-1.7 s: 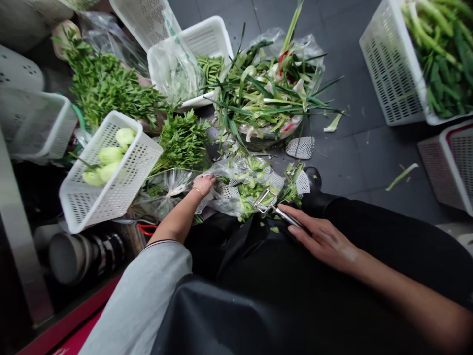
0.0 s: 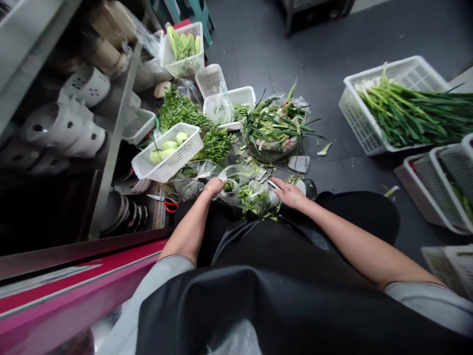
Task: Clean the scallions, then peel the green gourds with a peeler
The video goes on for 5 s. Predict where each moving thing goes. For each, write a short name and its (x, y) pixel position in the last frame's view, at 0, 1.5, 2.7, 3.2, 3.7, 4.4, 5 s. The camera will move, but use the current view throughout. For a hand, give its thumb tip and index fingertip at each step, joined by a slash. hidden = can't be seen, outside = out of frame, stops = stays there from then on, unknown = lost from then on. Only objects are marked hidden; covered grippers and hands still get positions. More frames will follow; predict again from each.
metal peeler: (270, 182) (255, 170) (253, 174) (246, 164) (224, 164) (249, 177) (245, 190)
green gourd with a long stem: (229, 185) (233, 176) (229, 179) (225, 179) (218, 177) (209, 175) (211, 177)
clear plastic bag with peelings: (248, 192) (252, 197) (255, 200) (242, 202) stops
right hand: (274, 190)/(270, 180) (252, 177)/(252, 177) (250, 179)/(249, 176) (238, 177)/(235, 169) (233, 172)/(234, 176) (254, 185)/(255, 192) (254, 194)/(254, 201)

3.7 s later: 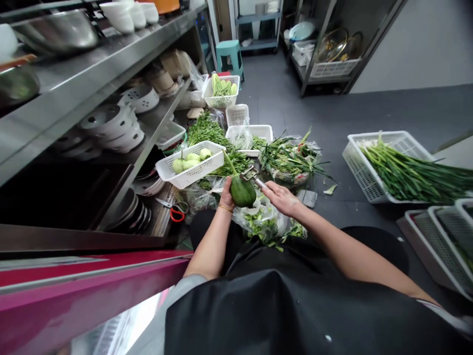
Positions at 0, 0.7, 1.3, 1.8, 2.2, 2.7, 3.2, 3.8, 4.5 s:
metal peeler: (256, 180) (272, 198) (269, 209) (260, 204) (256, 194) (266, 200) (267, 199) (253, 199) (259, 187)
green gourd with a long stem: (246, 191) (236, 189) (234, 191) (242, 196) (246, 204) (246, 203) (239, 195) (233, 188) (245, 201)
right hand: (264, 189)/(262, 193) (278, 205)/(277, 212) (279, 213)/(275, 221) (270, 210)/(260, 198) (263, 200)/(254, 189) (274, 208)/(264, 196) (276, 205)/(266, 194) (264, 215)/(255, 201) (265, 196)/(256, 185)

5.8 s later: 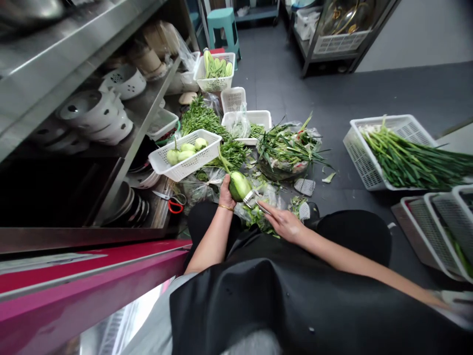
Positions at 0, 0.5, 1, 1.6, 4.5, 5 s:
metal peeler: (257, 203) (264, 210) (258, 194) hidden (275, 211) (259, 173)
left hand: (226, 173)/(235, 175) (230, 175)/(236, 174) (236, 177)/(241, 175) (223, 175)/(234, 171) (222, 176)/(234, 169) (238, 179)/(243, 173)

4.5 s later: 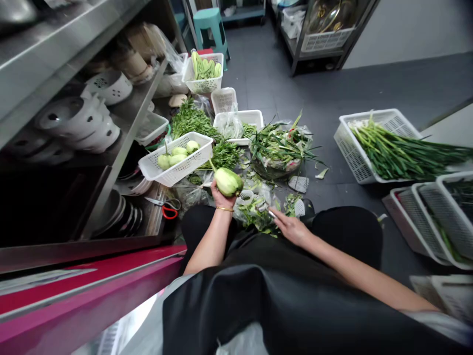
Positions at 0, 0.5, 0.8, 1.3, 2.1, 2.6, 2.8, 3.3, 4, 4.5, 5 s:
metal peeler: (269, 211) (250, 175) (270, 186) (282, 204) (273, 213) (265, 210) (262, 166) (249, 168) (264, 176) (248, 175) (249, 164)
green gourd with a long stem: (228, 182) (238, 185) (253, 194) (239, 185) (244, 171) (230, 160) (235, 164) (228, 161) (219, 162) (235, 179) (238, 177)
left hand: (214, 179)/(226, 172) (230, 181)/(235, 175) (247, 188)/(252, 182) (236, 187)/(238, 176) (235, 166)/(241, 163) (219, 157)/(226, 152) (226, 160)/(231, 154) (216, 158)/(225, 155) (199, 167)/(222, 156) (225, 169)/(234, 167) (236, 176)/(234, 166)
right hand: (275, 219)/(267, 208) (259, 186)/(251, 173) (277, 196)/(269, 181) (285, 212)/(274, 200) (281, 213)/(271, 198) (271, 205)/(262, 194) (268, 176)/(259, 163) (260, 187)/(253, 170) (271, 188)/(266, 174) (254, 185)/(248, 170) (258, 174)/(251, 163)

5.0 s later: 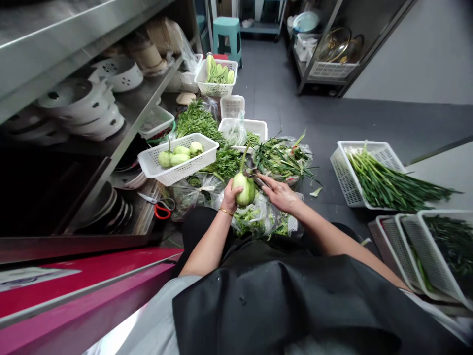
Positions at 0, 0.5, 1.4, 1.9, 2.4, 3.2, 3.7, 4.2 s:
metal peeler: (256, 178) (259, 186) (278, 197) (274, 222) (267, 209) (254, 188) (257, 206) (260, 222)
green gourd with a long stem: (243, 189) (247, 192) (257, 198) (242, 185) (237, 183) (243, 183) (238, 184) (233, 181)
left hand: (241, 188)/(240, 178) (251, 196)/(244, 179) (257, 200)/(253, 182) (244, 186)/(239, 177) (234, 182)/(233, 175) (236, 179)/(237, 175) (231, 177)/(235, 173) (227, 176)/(230, 171)
right hand: (265, 191)/(258, 178) (269, 196)/(263, 181) (280, 205)/(276, 190) (279, 228)/(271, 213) unknown

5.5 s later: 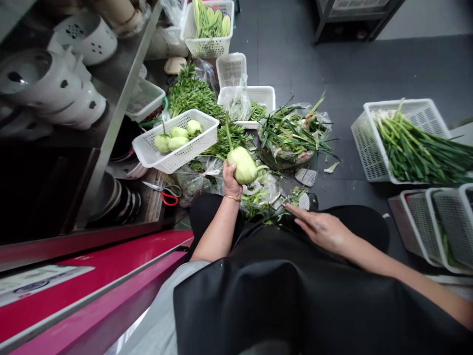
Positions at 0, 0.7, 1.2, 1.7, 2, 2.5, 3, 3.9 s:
metal peeler: hidden (272, 161) (282, 173) (281, 176) (265, 199) (261, 178) (273, 190) (265, 157)
green gourd with a long stem: (242, 166) (247, 169) (247, 169) (241, 168) (234, 165) (232, 164) (224, 159) (248, 168)
left hand: (233, 164)/(234, 155) (237, 165)/(243, 154) (235, 166)/(245, 154) (228, 165)/(239, 153) (222, 162)/(229, 151) (218, 161)/(230, 150) (209, 161)/(229, 149) (241, 165)/(242, 153)

